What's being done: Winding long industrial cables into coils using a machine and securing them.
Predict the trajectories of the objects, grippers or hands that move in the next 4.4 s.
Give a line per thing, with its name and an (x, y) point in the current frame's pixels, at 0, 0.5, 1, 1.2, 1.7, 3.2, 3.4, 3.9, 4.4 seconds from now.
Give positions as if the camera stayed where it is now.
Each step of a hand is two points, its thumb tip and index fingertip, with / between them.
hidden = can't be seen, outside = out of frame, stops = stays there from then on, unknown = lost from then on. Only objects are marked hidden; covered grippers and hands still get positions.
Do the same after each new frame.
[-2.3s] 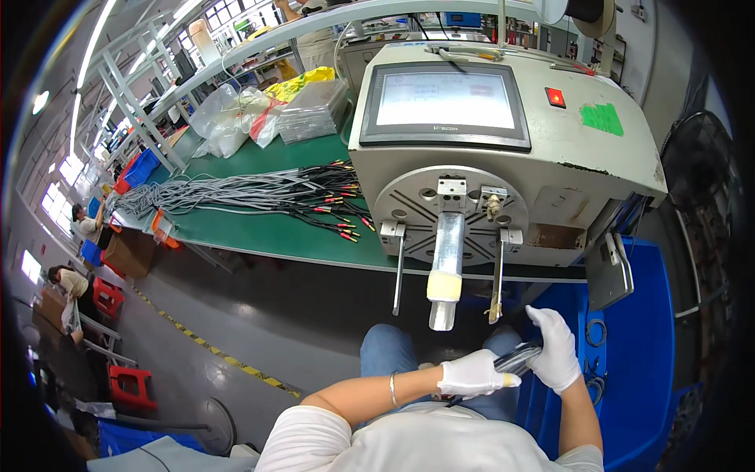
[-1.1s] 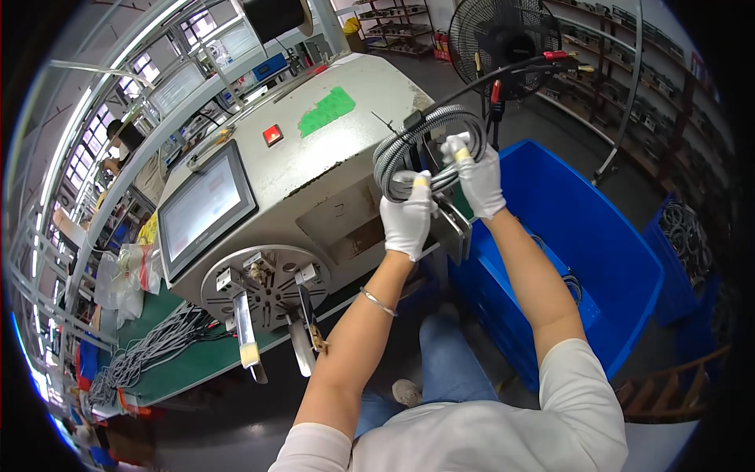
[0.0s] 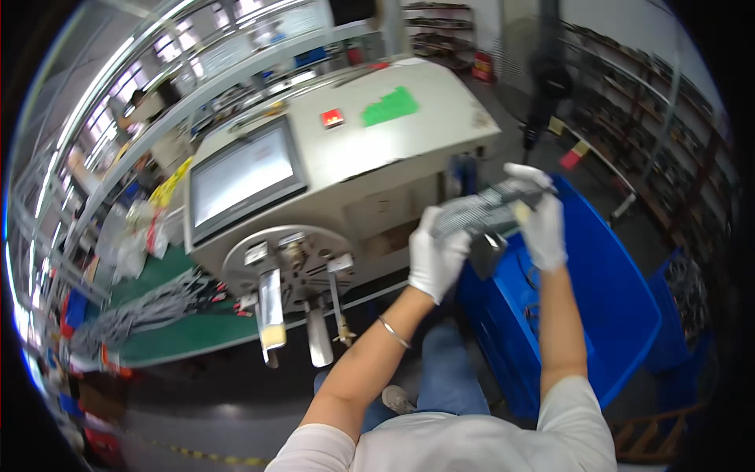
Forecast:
gray metal-sheathed cable with red and gold plugs: (486, 210) (568, 287) hidden hidden hidden hidden hidden hidden hidden
gray metal-sheathed cable with red and gold plugs: hidden hidden hidden hidden hidden (183, 289) (156, 275) (126, 307) (306, 337)
left hand: (464, 221)/(463, 223) (400, 414)/(396, 405) (394, 382)/(384, 366) (378, 371)/(362, 356) (385, 375)/(359, 355) (193, 290)/(193, 290) (158, 274)/(159, 277) (164, 239)/(154, 228) (287, 350)/(293, 328)
right hand: (511, 203)/(512, 174) (580, 288)/(578, 289) (399, 385)/(401, 392) (377, 385)/(381, 393) (384, 392)/(384, 398) (447, 382)/(449, 377) (440, 380)/(443, 375) (426, 380)/(426, 375) (468, 348)/(464, 343)

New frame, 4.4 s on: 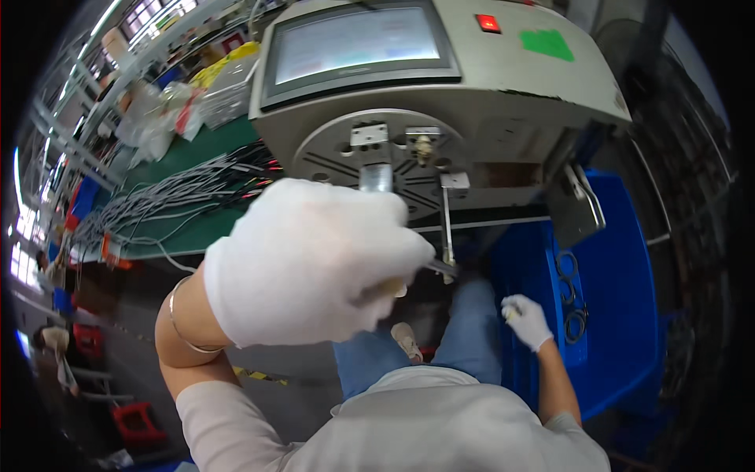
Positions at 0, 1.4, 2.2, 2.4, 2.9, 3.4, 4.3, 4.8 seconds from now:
gray metal-sheathed cable with red and gold plugs: (434, 267) (395, 154) (339, 205) (329, 196) (383, 188) (396, 208) (391, 222) (385, 218)
left hand: (399, 279)/(418, 251) (378, 167)/(364, 151) (286, 252)/(287, 247) (270, 244)/(271, 239) (275, 261)/(277, 257) (281, 271)/(283, 264) (305, 266)/(302, 246) (379, 273)/(327, 212)
right hand: (507, 311)/(505, 305) (442, 188)/(452, 175) (486, 179)/(485, 169) (537, 185)/(532, 179) (573, 201)/(565, 200) (575, 203)/(566, 200) (572, 212)/(564, 209) (417, 265)/(451, 145)

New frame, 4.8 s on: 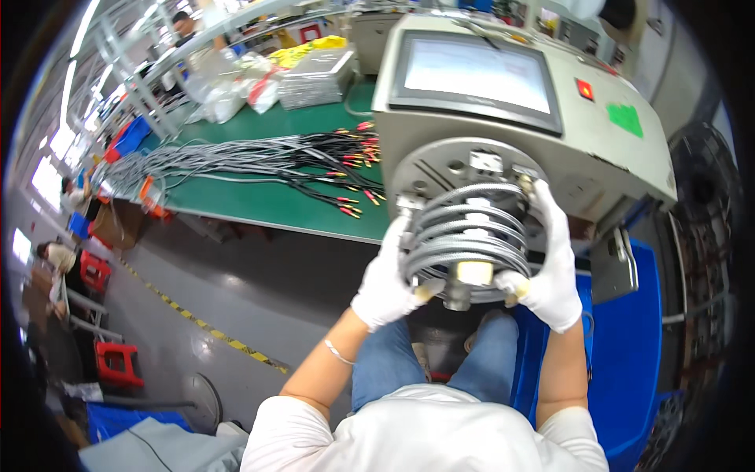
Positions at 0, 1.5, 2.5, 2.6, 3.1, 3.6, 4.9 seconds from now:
gray metal-sheathed cable with red and gold plugs: (466, 238) (474, 343) (557, 379) (565, 378) (626, 348) (629, 230) (573, 335)
left hand: (441, 288)/(406, 219) (466, 352)/(458, 348) (554, 357)/(541, 363) (565, 357)/(555, 363) (604, 342)/(622, 290) (617, 225)/(613, 215) (552, 359)/(562, 314)
right hand: (492, 285)/(541, 189) (481, 340)/(487, 335) (544, 341)/(552, 317) (563, 329)/(568, 323) (650, 271)/(639, 283) (630, 227)/(627, 227) (591, 337)/(594, 322)

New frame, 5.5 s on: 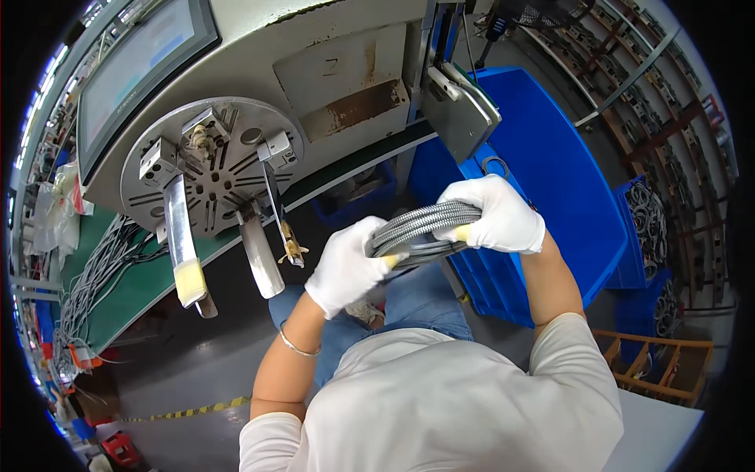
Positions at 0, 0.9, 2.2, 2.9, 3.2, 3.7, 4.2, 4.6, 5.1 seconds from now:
gray metal-sheathed cable with red and gold plugs: (422, 232) (426, 231) (440, 39) (443, 51) (449, 52) (538, 114) hidden hidden hidden
left hand: (412, 253)/(401, 231) (434, 263)/(420, 273) (432, 54)/(431, 68) (421, 56)/(422, 68) (430, 59)/(433, 72) (395, 253)/(392, 242) (291, 378)/(290, 380) (276, 366)/(279, 370) (128, 355)/(126, 371)
right hand: (445, 242)/(436, 220) (420, 205)/(445, 200) (470, 29)/(463, 43) (460, 41)/(456, 50) (488, 43)/(483, 48) (553, 126)/(546, 127) (445, 227)/(440, 220) (224, 314)/(195, 304) (177, 276)/(155, 264)

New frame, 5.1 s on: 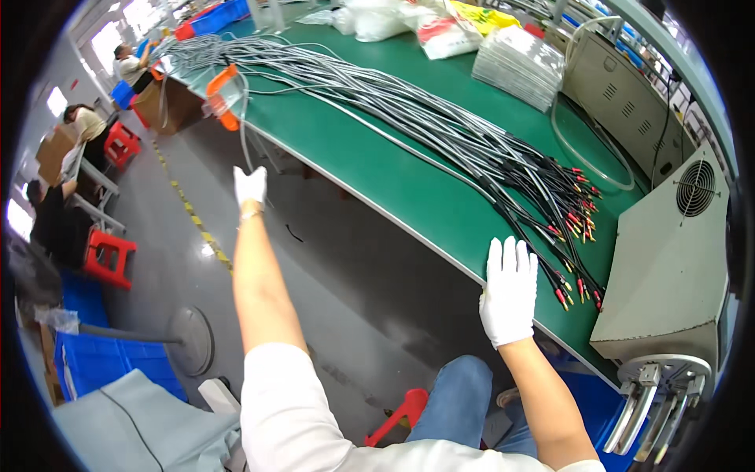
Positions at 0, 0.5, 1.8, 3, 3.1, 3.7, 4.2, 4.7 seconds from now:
gray metal-sheathed cable with red and gold plugs: (244, 142) (274, 155) outside hidden hidden hidden hidden hidden
left hand: (262, 169)/(234, 168) (303, 188)/(311, 193) outside/(579, 469) unknown
right hand: (497, 281)/(499, 242) (497, 287)/(501, 243) outside (627, 457)/(623, 455) (630, 456)/(625, 454) (663, 427)/(670, 418) (663, 396)/(672, 396) (672, 394)/(679, 395)

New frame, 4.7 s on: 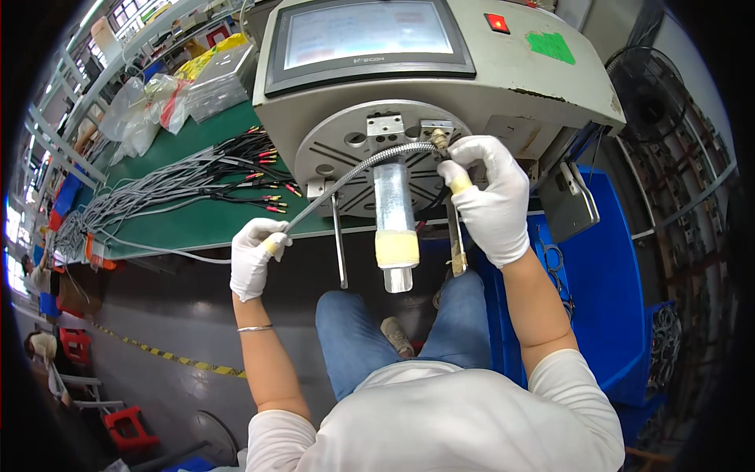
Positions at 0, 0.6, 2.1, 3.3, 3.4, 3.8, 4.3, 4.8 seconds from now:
gray metal-sheathed cable with red and gold plugs: (354, 172) (341, 192) (395, 211) (409, 340) (406, 342) (435, 331) (449, 322) (493, 316)
left hand: (284, 234)/(283, 226) (275, 249)/(276, 242) (293, 269)/(293, 261) (361, 310)/(360, 279) (368, 323)/(370, 303) (425, 333)/(416, 323) (442, 329)/(436, 328) (474, 299)/(470, 294)
right hand: (446, 171)/(458, 162) (537, 201)/(539, 191) (563, 218)/(561, 210) (447, 343)/(433, 314) (444, 342)/(433, 312) (446, 338)/(449, 324) (450, 322)/(454, 312) (507, 298)/(496, 267)

